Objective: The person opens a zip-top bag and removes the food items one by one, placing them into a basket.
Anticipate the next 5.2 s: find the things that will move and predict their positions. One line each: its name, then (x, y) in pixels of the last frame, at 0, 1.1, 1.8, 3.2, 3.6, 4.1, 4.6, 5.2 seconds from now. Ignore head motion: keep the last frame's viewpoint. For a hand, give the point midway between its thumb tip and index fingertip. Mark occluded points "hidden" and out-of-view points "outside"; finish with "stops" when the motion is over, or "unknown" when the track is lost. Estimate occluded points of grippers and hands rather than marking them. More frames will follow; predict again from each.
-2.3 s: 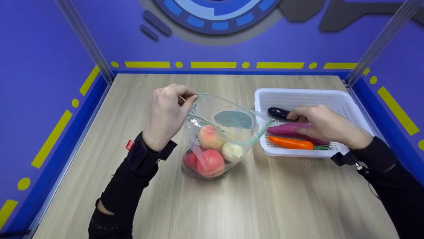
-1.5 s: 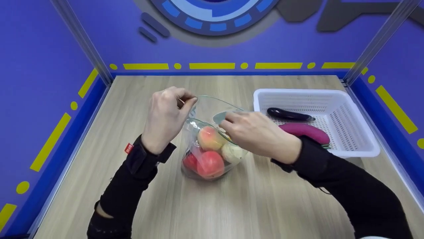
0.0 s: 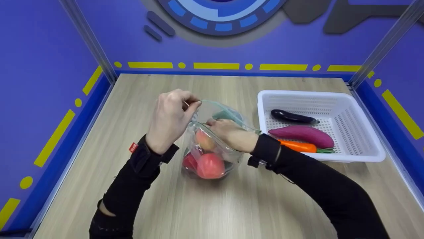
yellow-pink peach: (206, 139) (267, 124) (283, 115) (277, 120) stops
right hand: (212, 140) (267, 130) (283, 118) (275, 110) (268, 106) (234, 129) (229, 143) (228, 151)

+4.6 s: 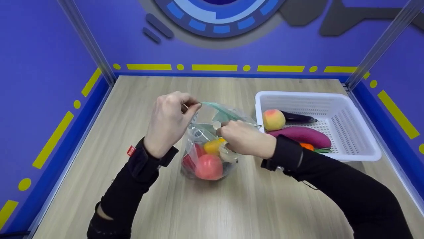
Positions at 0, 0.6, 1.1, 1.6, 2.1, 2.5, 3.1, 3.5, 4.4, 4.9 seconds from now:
white cauliflower: (229, 153) hidden hidden hidden hidden (215, 127) (264, 109) (292, 102) (315, 111) (323, 123)
right hand: (227, 143) (226, 151) (231, 154) unknown

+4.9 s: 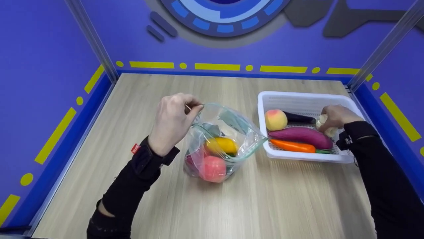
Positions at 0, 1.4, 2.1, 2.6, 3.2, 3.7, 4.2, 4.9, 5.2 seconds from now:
clear zip-top bag: (218, 141) (215, 142) (213, 146) (213, 151) (211, 150) (208, 146) (217, 139) stops
pinkish-red tomato: (213, 169) (213, 169) (212, 173) (207, 172) (206, 162) (225, 140) (266, 121) (327, 121) (337, 131)
left hand: (205, 109) (206, 109) (209, 113) (213, 118) (212, 116) (209, 111) (207, 110) stops
right hand: (322, 126) (225, 143) (211, 168) (206, 174) (206, 163) (220, 145) (261, 125) (323, 125) (335, 132)

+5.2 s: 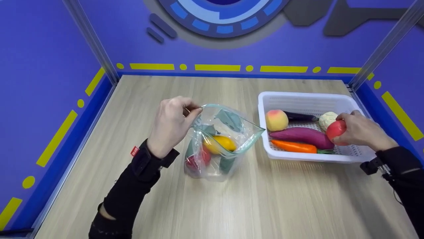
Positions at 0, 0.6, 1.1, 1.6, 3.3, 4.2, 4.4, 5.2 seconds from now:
clear zip-top bag: (218, 141) (218, 141) (218, 141) (219, 141) (215, 155) (217, 149) (218, 147) (220, 145)
pinkish-red tomato: (337, 131) (347, 142) (351, 146) stops
dark green lime: (227, 164) (227, 164) (227, 164) (227, 164) hidden (242, 151) (260, 142) (300, 112)
left hand: (204, 112) (204, 112) (205, 112) (207, 113) (214, 123) (208, 118) stops
right hand: (336, 133) (343, 145) (337, 137) (284, 128) (230, 168) (239, 157) (256, 149) (295, 118)

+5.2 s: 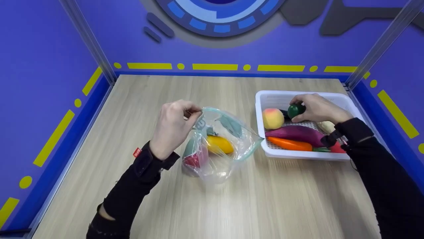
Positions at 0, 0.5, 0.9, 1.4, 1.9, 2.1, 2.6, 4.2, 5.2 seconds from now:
yellow mango: (219, 145) (219, 145) (219, 145) (219, 145) (219, 145) (219, 145) (219, 145) hidden (263, 129)
right hand: (292, 117) (289, 120) (288, 117) (277, 110) (233, 138) (219, 143) (216, 148) unknown

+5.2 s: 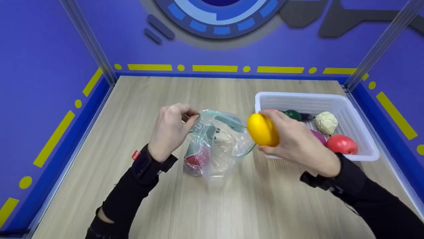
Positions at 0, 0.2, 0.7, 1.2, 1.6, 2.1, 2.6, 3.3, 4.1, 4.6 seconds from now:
clear zip-top bag: (217, 144) (218, 144) (218, 143) (219, 144) (218, 143) (219, 144) (217, 145) (211, 149) (208, 149) (206, 149)
yellow mango: (263, 129) (279, 124) (309, 108) (315, 113) (311, 117) stops
dark red fruit: (197, 159) (197, 159) (197, 159) (197, 159) (197, 159) (197, 159) (197, 159) (197, 159) (191, 154) (190, 154)
right hand: (261, 134) (277, 128) (306, 110) (312, 114) (309, 117) (293, 103) (238, 135) (211, 155) (189, 154) (189, 148)

